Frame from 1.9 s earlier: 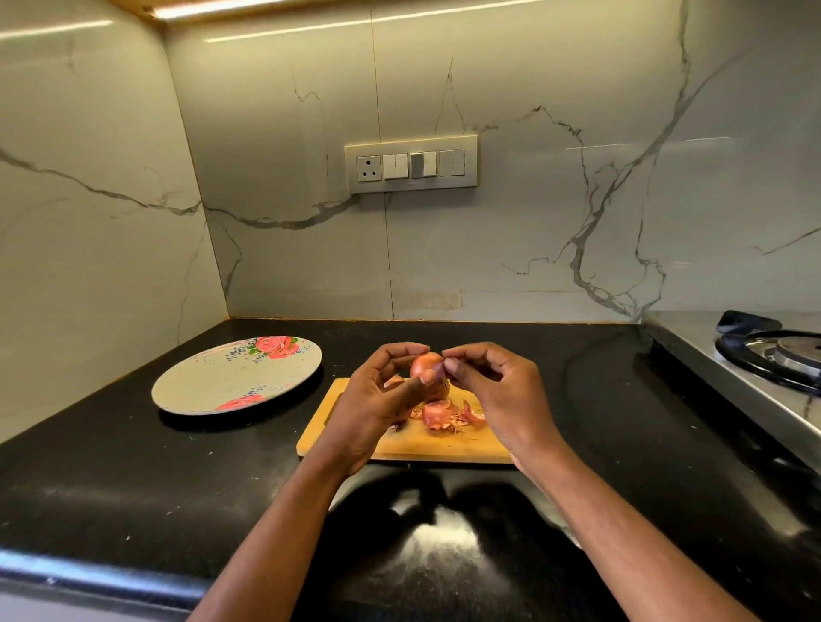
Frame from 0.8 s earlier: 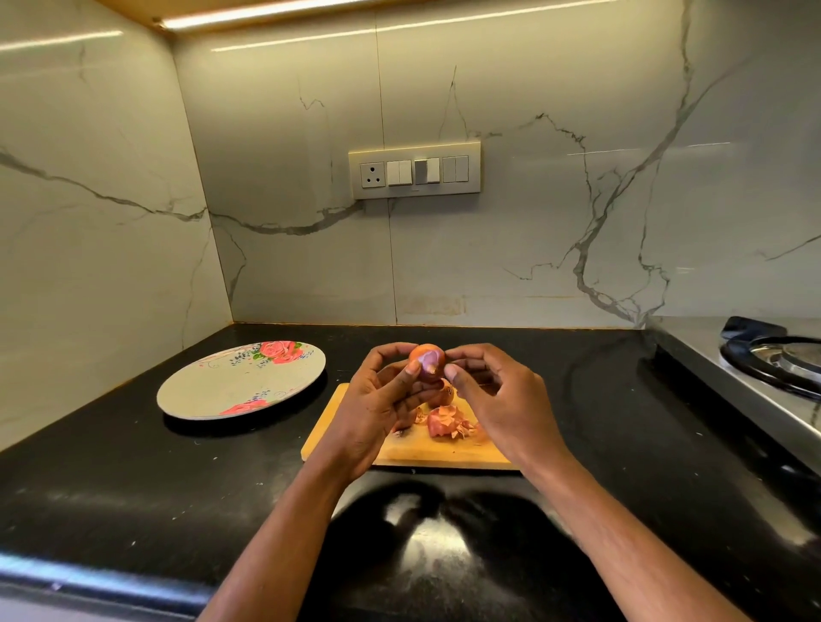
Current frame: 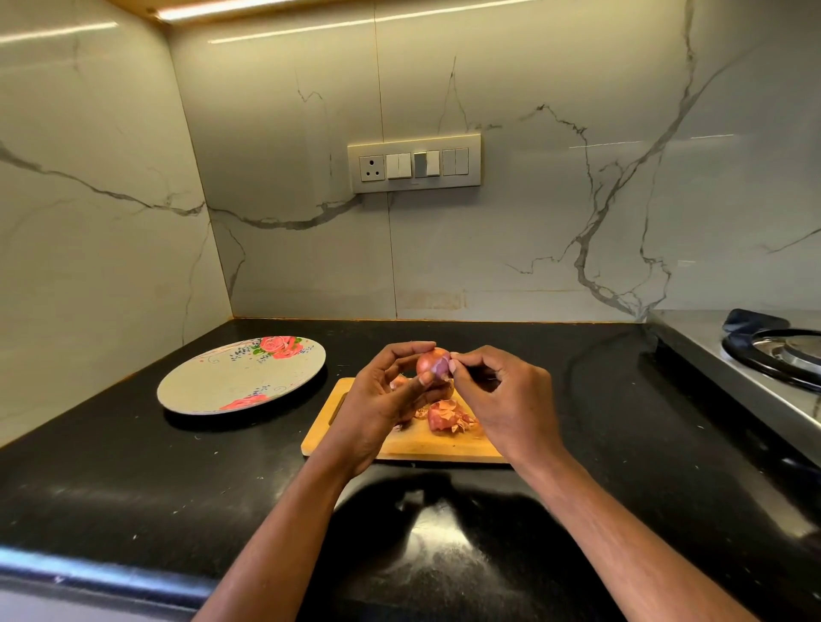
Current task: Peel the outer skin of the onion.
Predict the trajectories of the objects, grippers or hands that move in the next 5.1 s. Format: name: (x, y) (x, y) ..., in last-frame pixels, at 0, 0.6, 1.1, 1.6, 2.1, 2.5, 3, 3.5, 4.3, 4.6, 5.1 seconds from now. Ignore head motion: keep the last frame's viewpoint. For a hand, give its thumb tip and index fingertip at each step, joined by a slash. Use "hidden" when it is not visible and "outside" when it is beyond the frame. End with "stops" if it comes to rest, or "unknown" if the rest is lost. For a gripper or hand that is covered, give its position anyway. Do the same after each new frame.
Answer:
left hand: (431, 379)/(432, 349) (429, 373)/(430, 342) (430, 375)/(433, 347) (418, 364)/(423, 342) (433, 372)/(425, 347) (432, 377)/(427, 353) (434, 379)/(424, 356) (431, 376)/(424, 352) (439, 384)/(428, 358) (439, 384)/(431, 359) (421, 364)/(424, 340)
right hand: (451, 365)/(452, 358) (448, 363)/(452, 353) (462, 357)/(462, 357) (465, 374)/(459, 354) (445, 369)/(448, 350) (451, 367)/(449, 358) (448, 369)/(447, 362) (443, 366)/(445, 355) (443, 377)/(468, 355) (455, 375)/(470, 359) (460, 369)/(451, 357)

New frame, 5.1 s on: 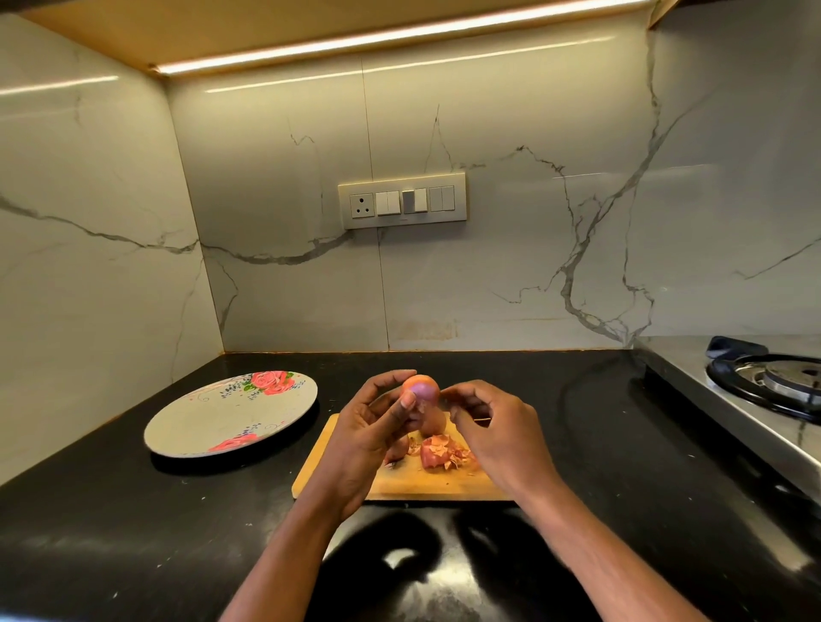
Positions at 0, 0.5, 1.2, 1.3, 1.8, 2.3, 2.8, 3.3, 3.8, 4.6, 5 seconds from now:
left hand: (411, 402)/(415, 376) (422, 408)/(415, 382) (415, 406)/(414, 382) (416, 406)/(413, 381) (424, 414)/(417, 386) (411, 404)/(413, 378) (424, 410)/(410, 385) (408, 401)/(410, 377) (426, 412)/(413, 383) (431, 407)/(416, 384) (413, 406)/(411, 383)
right hand: (450, 404)/(442, 393) (439, 404)/(440, 392) (441, 398)/(440, 389) (437, 402)/(439, 388) (440, 408)/(447, 405) (459, 396)/(456, 397) (436, 399)/(438, 399) (446, 402)/(444, 387) (443, 403)/(440, 394) (452, 398)/(463, 384) (456, 404)/(448, 389)

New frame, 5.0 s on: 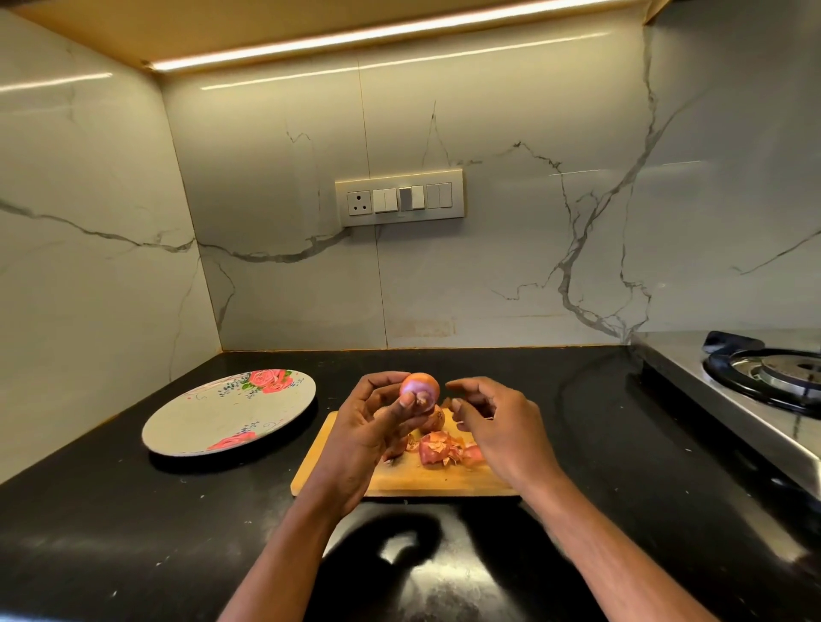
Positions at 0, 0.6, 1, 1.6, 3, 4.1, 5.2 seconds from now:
left hand: (411, 403)/(409, 380) (416, 400)/(418, 378) (420, 405)/(417, 377) (422, 408)/(414, 375) (427, 412)/(421, 375) stops
right hand: (455, 401)/(447, 386) (439, 403)/(439, 391) (437, 402)/(438, 381) (437, 398)/(431, 375) (438, 406)/(438, 399) (433, 406)/(436, 398) (445, 401)/(446, 403)

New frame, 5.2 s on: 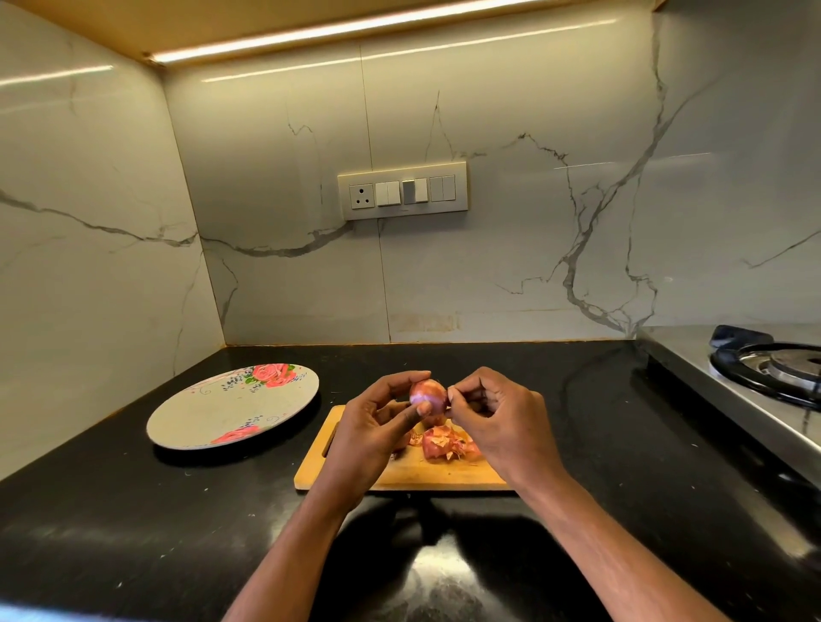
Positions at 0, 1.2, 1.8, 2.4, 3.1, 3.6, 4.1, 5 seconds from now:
small red onion: (428, 398) (426, 392) (422, 392) (425, 393) (427, 394) (421, 381) (411, 381) (420, 390)
left hand: (429, 408)/(427, 372) (426, 404)/(419, 368) (429, 405)/(412, 374) (428, 405)/(414, 377) (431, 409)/(415, 379) (416, 388)/(412, 365) (407, 391)/(403, 367) (422, 396)/(411, 371)
right hand: (448, 395)/(450, 397) (446, 398)/(446, 394) (442, 390)/(438, 373) (449, 391)/(444, 384) (453, 387)/(466, 368) (465, 400)/(450, 401) (452, 406)/(446, 410) (439, 392)/(437, 375)

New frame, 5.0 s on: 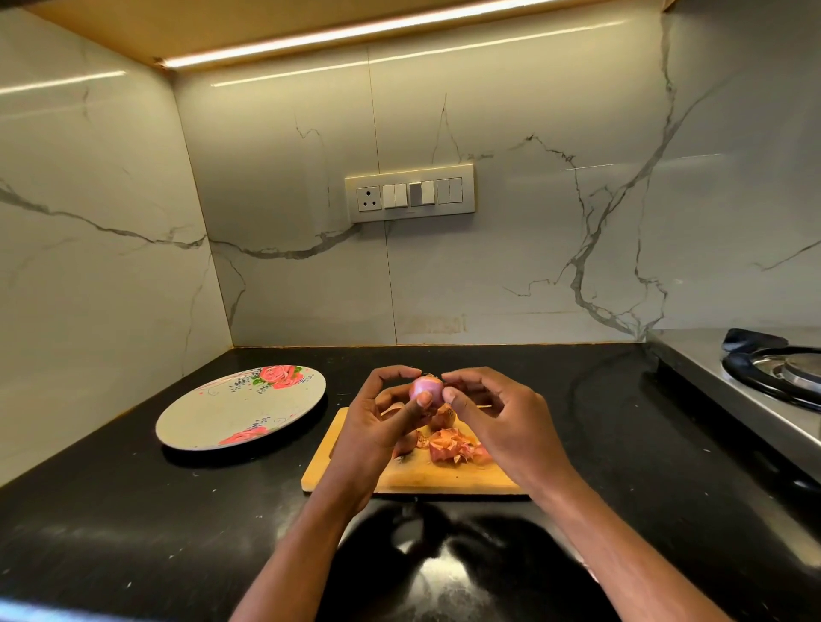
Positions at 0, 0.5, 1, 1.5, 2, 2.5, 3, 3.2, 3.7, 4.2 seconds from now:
right hand: (447, 395)/(444, 378) (451, 399)/(449, 391) (444, 395)/(446, 382) (459, 402)/(456, 399) (444, 400)/(444, 388) (443, 397)/(445, 390) (443, 397)/(446, 392) (449, 396)/(452, 398) (446, 402)/(461, 383) (448, 408)/(465, 386)

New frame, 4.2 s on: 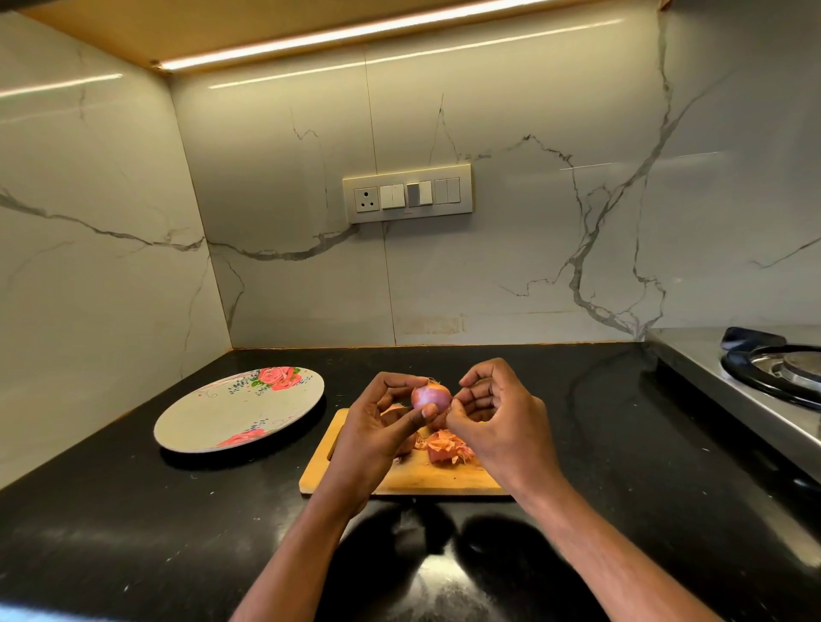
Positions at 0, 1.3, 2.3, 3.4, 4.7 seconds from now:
left hand: (434, 412)/(424, 384) (427, 404)/(430, 382) (412, 394)/(425, 374) (422, 400)/(427, 378) (428, 401)/(424, 379)
right hand: (446, 409)/(462, 387) (447, 402)/(446, 391) (464, 405)/(461, 392) (446, 402)/(445, 392) (439, 402)/(456, 378)

